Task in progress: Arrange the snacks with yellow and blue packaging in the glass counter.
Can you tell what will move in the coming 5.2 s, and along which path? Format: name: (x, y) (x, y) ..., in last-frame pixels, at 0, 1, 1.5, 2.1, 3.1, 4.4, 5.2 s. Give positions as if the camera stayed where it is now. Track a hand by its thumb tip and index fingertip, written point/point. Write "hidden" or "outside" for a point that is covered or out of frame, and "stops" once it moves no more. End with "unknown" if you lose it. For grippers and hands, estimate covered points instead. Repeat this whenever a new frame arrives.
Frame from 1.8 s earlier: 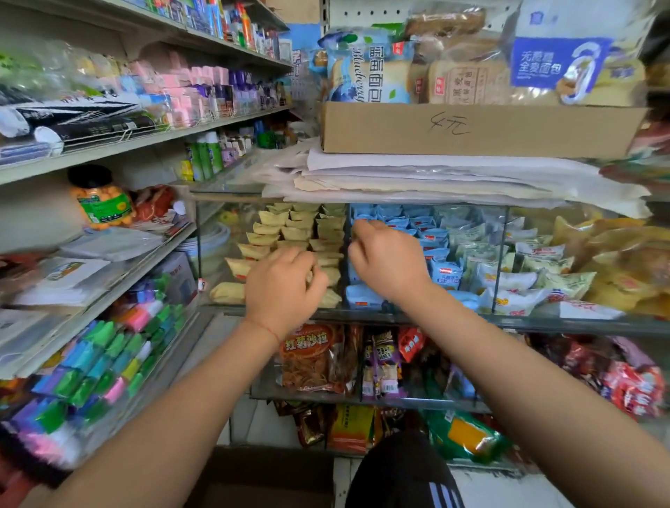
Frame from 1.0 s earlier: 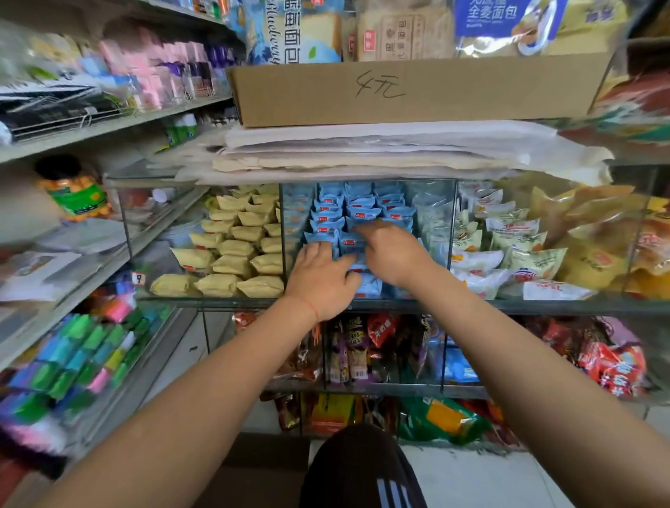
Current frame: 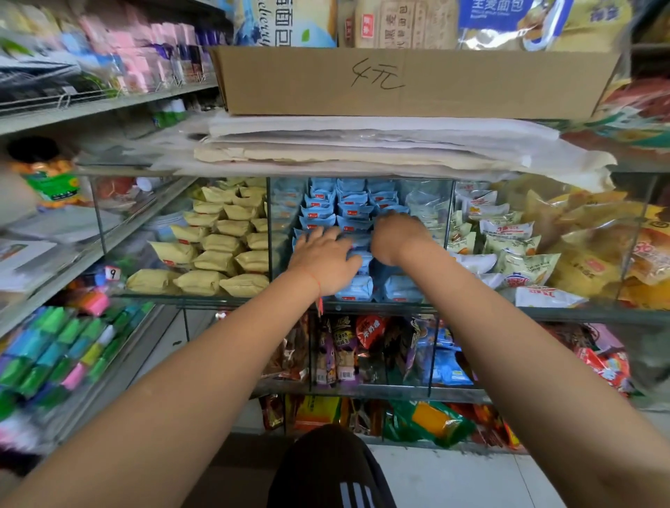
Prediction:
left hand: (357, 251)/(352, 235) (343, 262)/(322, 228) (344, 261)/(332, 247) (345, 262)/(336, 231) (343, 262)/(335, 234) (341, 262)/(329, 241) (335, 258)/(323, 214)
right hand: (382, 237)/(384, 228) (313, 211)/(319, 199) (326, 219)/(329, 220) (353, 200)/(355, 192) (348, 231)/(352, 226) (361, 250)/(339, 249) (349, 267)/(348, 265)

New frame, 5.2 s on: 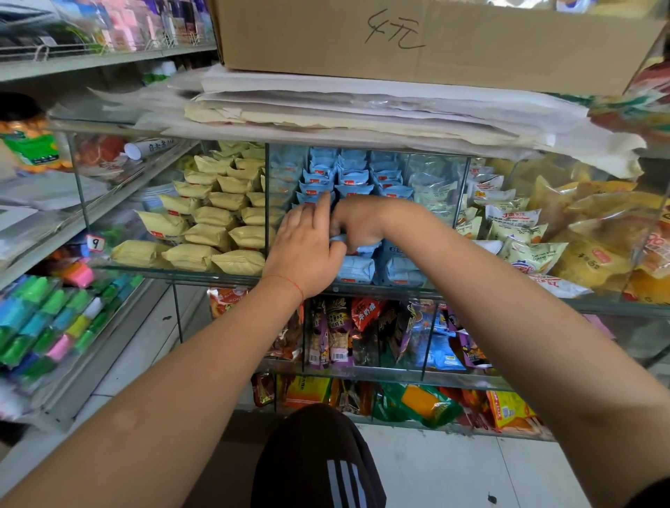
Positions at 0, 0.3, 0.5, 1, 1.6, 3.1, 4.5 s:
blue snack packet: (356, 269) (356, 269) (356, 269) (373, 272) hidden (356, 270) (356, 270)
left hand: (336, 237)/(324, 189) (334, 240)/(325, 213) (332, 235)/(326, 211) (336, 238)/(332, 225) (323, 230)/(324, 215) (343, 265)/(337, 268) (341, 226)/(335, 189)
right hand: (349, 247)/(349, 245) (368, 234)/(367, 240) (353, 244)/(353, 244) (351, 278)/(353, 262) (329, 234)/(343, 207) (354, 269)/(353, 253) (376, 158)/(379, 162)

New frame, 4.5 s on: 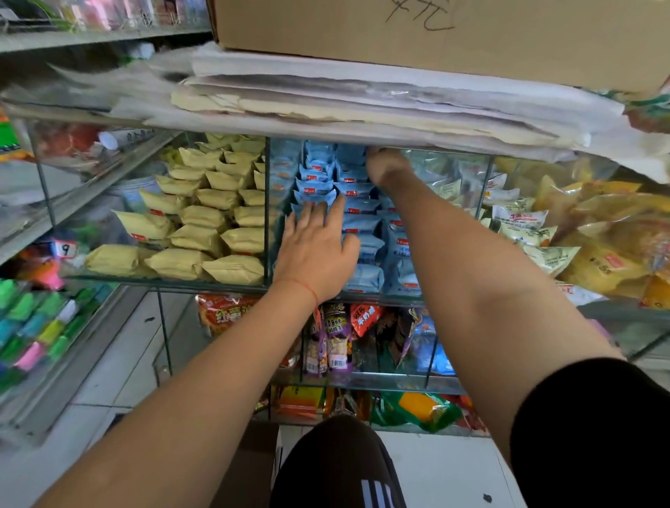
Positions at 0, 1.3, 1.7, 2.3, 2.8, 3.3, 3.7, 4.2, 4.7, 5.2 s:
blue snack packet: (399, 243) (399, 243) (399, 243) (399, 243) (415, 248) stops
left hand: (347, 230)/(339, 189) (348, 231)/(340, 195) (350, 233)/(337, 201) (349, 232)/(334, 202) (348, 233)/(334, 204) (347, 232)/(333, 205) (346, 232)/(333, 205) (347, 234)/(334, 212) (346, 249)/(333, 220) (352, 246)/(330, 209)
right hand: (379, 155)/(381, 159) (357, 152)/(379, 153) (392, 199)/(387, 201) (399, 213)/(401, 198) (391, 245)/(402, 224) (386, 220)/(390, 207) (400, 220)/(394, 217) (392, 279)/(401, 255) (409, 194)/(407, 188) (375, 211)/(383, 195)

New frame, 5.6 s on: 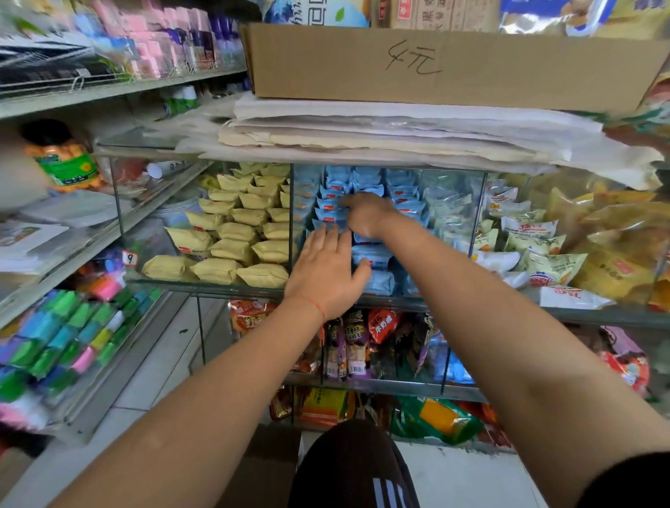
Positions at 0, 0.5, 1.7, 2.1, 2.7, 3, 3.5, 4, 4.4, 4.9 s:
left hand: (364, 256)/(345, 223) (366, 252)/(346, 224) (359, 258)/(343, 252) (359, 258)/(343, 254) (358, 260)/(344, 254) (362, 260)/(346, 240) (362, 260)/(348, 234) stops
right hand: (351, 218)/(339, 202) (358, 210)/(331, 205) (339, 231)/(342, 221) (341, 231)/(330, 221) (345, 206)/(339, 203) (342, 203)/(356, 194) (349, 187)/(367, 179) (368, 193)/(371, 184) (341, 195)/(341, 179) (334, 186)/(335, 175)

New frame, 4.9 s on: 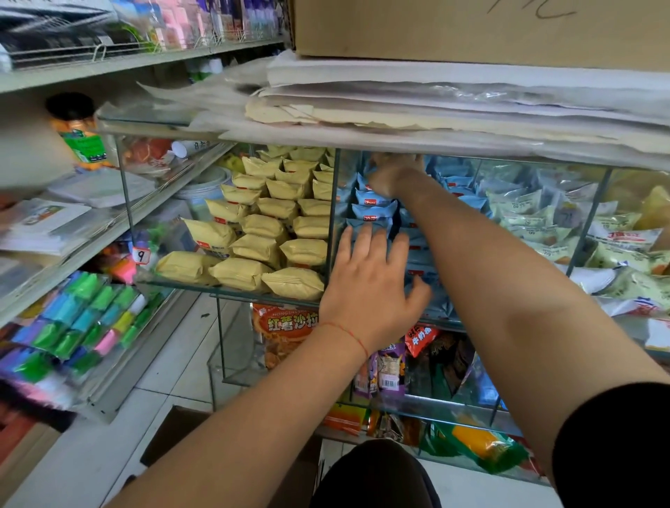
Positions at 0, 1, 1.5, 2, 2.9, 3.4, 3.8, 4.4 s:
right hand: (375, 174)/(376, 161) (366, 184)/(370, 172) (392, 185)/(387, 179) (398, 167)/(399, 190) (371, 219)/(381, 211) (383, 173)/(394, 178) (362, 193)/(367, 182) (410, 183)/(418, 165)

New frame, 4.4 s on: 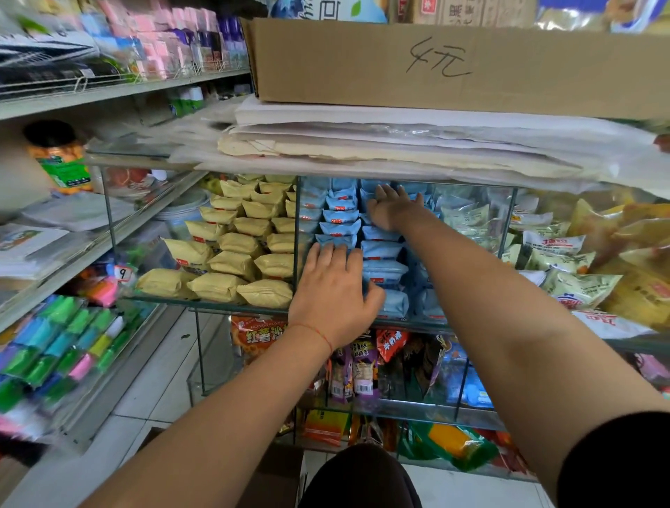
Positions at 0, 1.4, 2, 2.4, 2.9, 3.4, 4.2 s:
left hand: (372, 280)/(356, 254) (313, 296)/(289, 243) (314, 294)/(287, 240) (335, 295)/(331, 252) (377, 265)/(353, 231) (378, 266)/(356, 233) (374, 270)/(351, 232)
right hand: (373, 201)/(380, 185) (317, 279)/(326, 236) (317, 293)/(328, 242) (349, 237)/(367, 206) (384, 211)/(410, 195) (372, 211)/(377, 213) (361, 188)/(368, 187)

